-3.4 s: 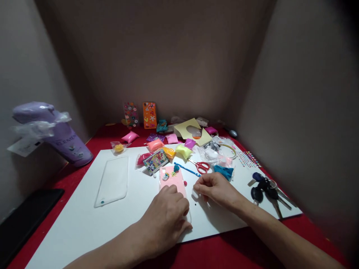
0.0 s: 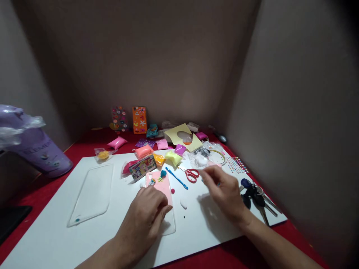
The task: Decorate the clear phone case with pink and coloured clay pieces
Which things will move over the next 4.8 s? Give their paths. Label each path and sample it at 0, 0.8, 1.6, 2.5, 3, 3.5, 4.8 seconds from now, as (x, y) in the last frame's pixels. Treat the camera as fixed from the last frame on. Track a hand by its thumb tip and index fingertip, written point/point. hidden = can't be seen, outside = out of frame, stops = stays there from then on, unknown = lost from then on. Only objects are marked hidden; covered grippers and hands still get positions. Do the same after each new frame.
left hand: (166, 203)/(165, 212) (165, 202)/(166, 210) (186, 171)/(188, 176) (192, 161)/(193, 164) (195, 160)/(196, 165) (194, 156)/(191, 158) (186, 190)/(182, 184)
right hand: (205, 173)/(203, 177) (201, 161)/(207, 155) (202, 164)/(205, 168) (200, 164)/(201, 168) (200, 165)/(202, 168) (200, 165)/(204, 169) (196, 179)/(194, 184)

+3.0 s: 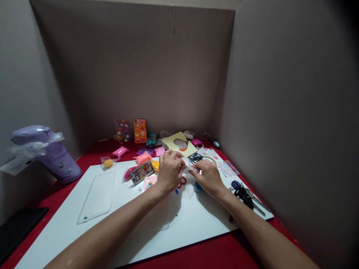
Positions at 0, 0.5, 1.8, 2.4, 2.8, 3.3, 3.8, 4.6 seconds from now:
tiny white clay bit: hidden hidden (180, 180) (173, 194) (174, 190) (175, 191) (175, 191) (179, 187)
left hand: (185, 164)/(187, 168) (184, 160)/(183, 163) (174, 189)/(172, 184) (176, 192)/(176, 189) (172, 189)/(176, 189) (176, 190)/(176, 198) (177, 190)/(176, 198) (171, 188)/(170, 194)
right hand: (192, 169)/(194, 172) (192, 169)/(195, 173) (184, 179)/(183, 183) (177, 196)/(173, 200) (180, 191)/(178, 196) (182, 194)/(176, 195) (182, 194)/(175, 195) (183, 190)/(181, 194)

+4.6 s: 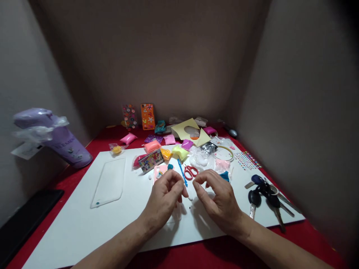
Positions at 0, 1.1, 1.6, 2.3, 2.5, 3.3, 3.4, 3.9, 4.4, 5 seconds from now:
left hand: (184, 181)/(183, 187) (185, 182)/(184, 192) (187, 188)/(187, 195) (185, 189)/(191, 194) (186, 189)/(192, 194) (187, 188)/(193, 194) (186, 188)/(193, 193) (182, 190)/(192, 195) stops

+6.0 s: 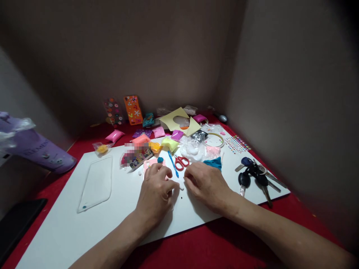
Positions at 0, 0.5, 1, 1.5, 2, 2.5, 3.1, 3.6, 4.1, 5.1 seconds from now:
left hand: (173, 183)/(181, 190) (166, 182)/(178, 182) stops
right hand: (189, 176)/(189, 180) (190, 177)/(187, 179) (188, 177)/(186, 180) (188, 178)/(185, 181) (188, 178)/(184, 181) (186, 177)/(181, 180) (184, 179)/(178, 179) (184, 180)/(177, 177) (191, 177)/(185, 181) (191, 182)/(181, 187)

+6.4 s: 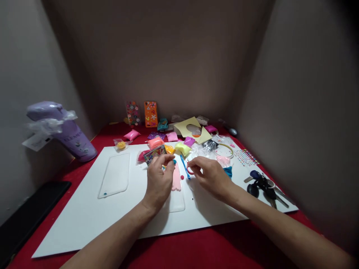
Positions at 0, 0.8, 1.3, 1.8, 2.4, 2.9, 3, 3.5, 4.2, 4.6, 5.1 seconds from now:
blue plastic sculpting tool: (185, 167) (192, 157) (207, 171) (206, 173) stops
left hand: (171, 162)/(176, 159) (171, 162)/(175, 159) (177, 168)/(182, 170) (179, 172)/(184, 175) stops
right hand: (196, 169)/(190, 169) (193, 159)/(190, 161) (207, 166)/(204, 171) (203, 170)/(204, 174) (201, 170)/(208, 172) (200, 169)/(207, 172) (200, 169)/(207, 172) (201, 168)/(207, 171) (199, 169)/(207, 171) (202, 166)/(208, 170) (201, 166)/(207, 170)

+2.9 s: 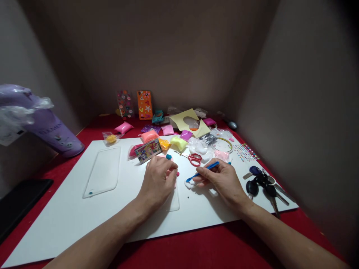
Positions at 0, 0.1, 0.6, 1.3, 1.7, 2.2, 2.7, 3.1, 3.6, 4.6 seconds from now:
blue plastic sculpting tool: (203, 173) (202, 172) (203, 171) (202, 173) (204, 171) (204, 172) (204, 171) (208, 167) (201, 172) (196, 174)
right hand: (197, 166)/(204, 169) (196, 167)/(204, 169) (198, 165)/(204, 168) (196, 166)/(204, 168) (199, 163)/(205, 166) (198, 163)/(204, 167) (198, 163)/(204, 166) (203, 161)/(207, 165) (199, 174)/(191, 173) (193, 193)/(189, 199)

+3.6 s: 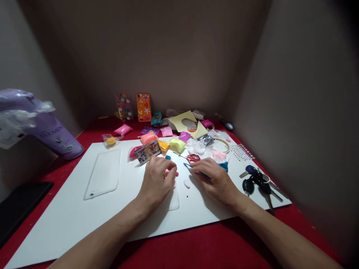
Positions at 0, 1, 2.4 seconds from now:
white oblong clay piece: (187, 184) (185, 185) (202, 169)
left hand: (173, 168)/(177, 173) (172, 169)/(177, 174) (185, 176)/(188, 182)
right hand: (198, 173)/(190, 173) (192, 192)/(188, 198) (203, 164)/(203, 176)

